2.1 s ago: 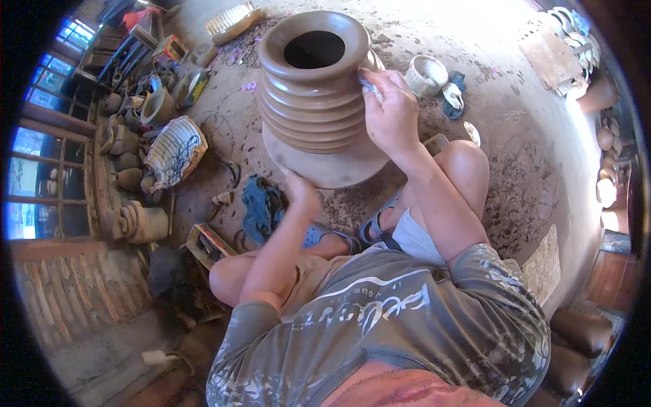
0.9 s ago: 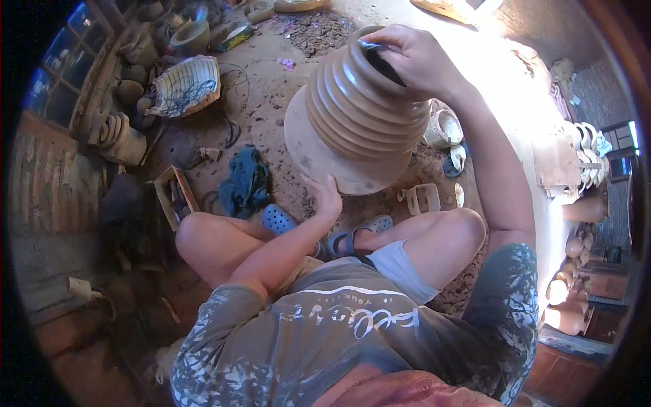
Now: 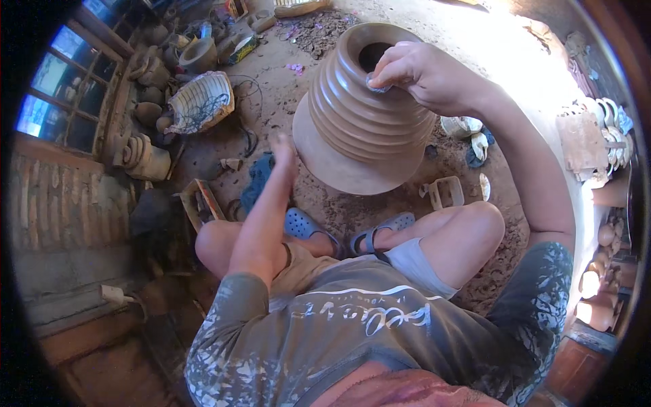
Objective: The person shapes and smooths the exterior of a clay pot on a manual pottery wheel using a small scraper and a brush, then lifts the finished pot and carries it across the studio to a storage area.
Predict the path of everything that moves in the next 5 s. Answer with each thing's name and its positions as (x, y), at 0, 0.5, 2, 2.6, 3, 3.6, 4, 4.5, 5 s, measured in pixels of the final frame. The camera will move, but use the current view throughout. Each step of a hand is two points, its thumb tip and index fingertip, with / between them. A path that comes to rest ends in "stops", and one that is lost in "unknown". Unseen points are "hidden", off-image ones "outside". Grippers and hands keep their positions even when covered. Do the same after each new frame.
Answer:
ribbed brown clay pot: (370, 100) (373, 101) (388, 98) (379, 100) (385, 104) (382, 111) (380, 108) (382, 109) (372, 110)
round manual pottery wheel: (354, 166) (357, 174) (375, 169) (374, 174) (368, 177) (361, 191) (357, 191) stops
small blue-white smoothing scraper: (377, 84) (411, 94) (407, 49) (380, 67) (381, 74) (384, 87) (378, 81) (391, 86) (391, 81)
left hand: (301, 135)/(299, 141) (315, 145)/(305, 148) (337, 165)/(331, 171) (333, 165)/(313, 159) (342, 180)/(348, 186) (331, 178)/(333, 185) (335, 173)/(340, 182) (326, 167)/(332, 175) (309, 145)/(290, 143)
right hand: (405, 87)/(390, 88) (436, 89)/(419, 93) (410, 53)/(406, 48) (384, 74)/(374, 71) (402, 82)/(395, 79) (396, 85)/(387, 85) (397, 79)/(385, 76) (410, 81)/(394, 81) (415, 76)/(396, 84)

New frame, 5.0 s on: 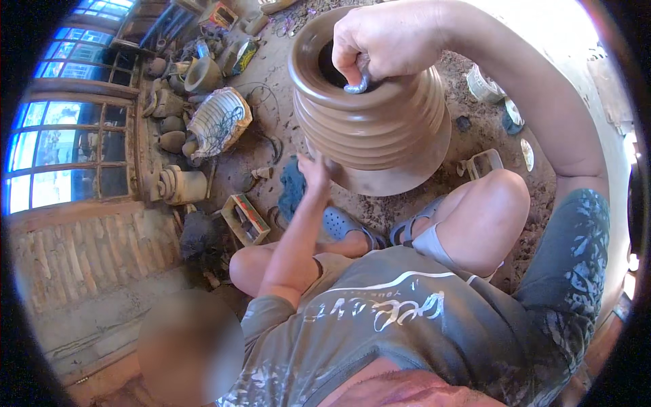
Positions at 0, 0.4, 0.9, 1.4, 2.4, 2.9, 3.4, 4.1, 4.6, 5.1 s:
ribbed brown clay pot: (366, 100) (376, 92) (377, 89) (377, 89) (377, 89) (377, 89) (379, 97) (374, 76) (342, 46) hidden
round manual pottery wheel: (381, 175) (379, 163) (376, 134) (378, 116) stops
small blue-white smoothing scraper: (357, 84) (387, 74) hidden hidden hidden hidden hidden hidden hidden hidden
left hand: (317, 147)/(298, 147) (368, 188)/(334, 157) (337, 171)/(330, 150) (297, 214)/(282, 188) (275, 209)/(276, 184) (289, 154)/(283, 159) (320, 108)/(346, 130) (319, 105)/(345, 125) (304, 85)/(334, 103) (143, 0)/(183, 1)
right hand: (385, 68)/(366, 85) (412, 57)/(390, 73) (505, 180)/(505, 179) (536, 198)/(530, 188) (503, 181)/(504, 162) (458, 170)/(458, 179) (457, 124)/(434, 134) (449, 121)/(425, 129) (452, 110)/(426, 120) outside

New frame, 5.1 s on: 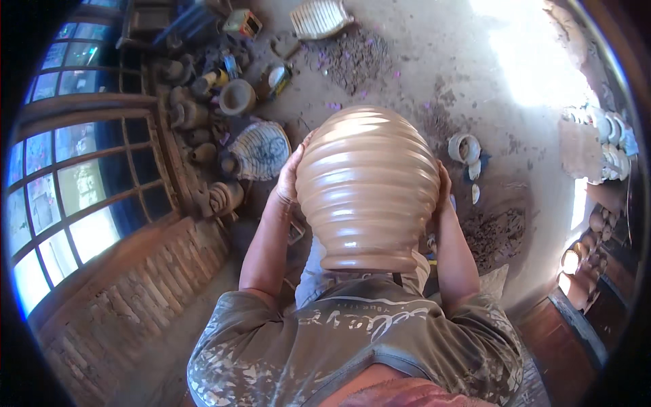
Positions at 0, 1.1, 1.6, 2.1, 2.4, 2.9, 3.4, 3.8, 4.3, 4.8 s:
ribbed brown clay pot: (367, 188) (378, 37) (485, 6) (559, 47) (583, 92) (610, 152) (612, 202) (611, 229) (611, 237) (606, 236)
left hand: (299, 142)/(319, 138) (325, 9)/(344, 14) outside (551, 28)/(552, 39) (582, 75)/(580, 83) (609, 137)/(606, 144) (613, 194)/(610, 200) (614, 216)/(612, 221) (611, 229)/(611, 230) (610, 223)/(606, 226)
right hand: (437, 160)/(415, 153) (433, 34)/(413, 26) (515, 40)/(504, 27) (575, 91)/(571, 74) (585, 133)/(584, 117) (608, 182)/(607, 173) (603, 229)/(605, 221) (603, 250)/(603, 241) (607, 255)/(605, 250) (602, 248)/(600, 245)

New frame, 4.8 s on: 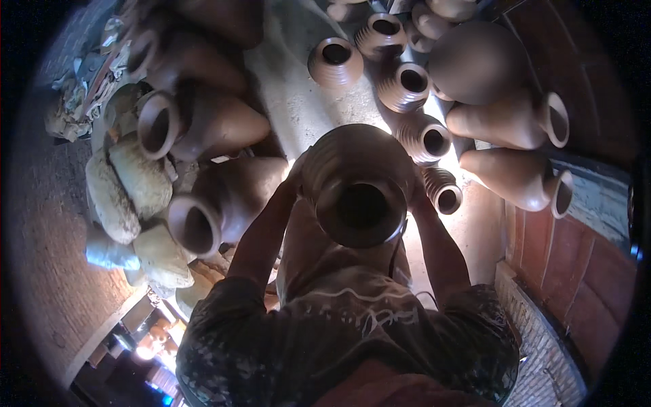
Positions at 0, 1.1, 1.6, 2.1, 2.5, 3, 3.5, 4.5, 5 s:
ribbed brown clay pot: (358, 184) (356, 144) (357, 143) (353, 137) (353, 116) stops
right hand: (406, 165)/(398, 156) (393, 128)/(380, 129) (390, 125)/(380, 126) (386, 127)/(378, 128) (379, 136)/(377, 135) (418, 206)/(419, 208) (426, 163)/(424, 157) (392, 253)/(396, 243) (331, 288)/(335, 282)

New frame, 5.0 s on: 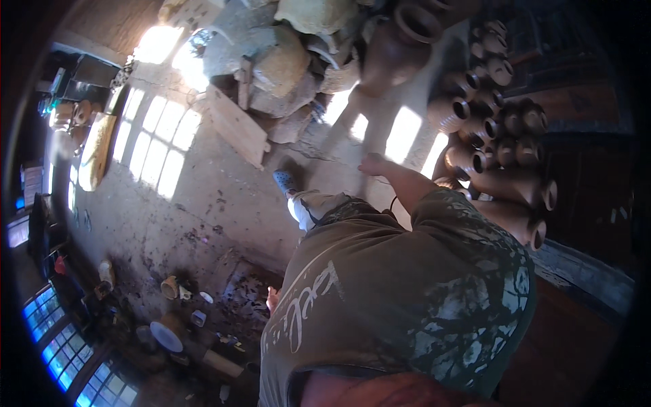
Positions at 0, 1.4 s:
left hand: (280, 280)/(273, 277) (127, 209)/(133, 211)
right hand: (361, 169)/(364, 168) (258, 234)/(263, 233)

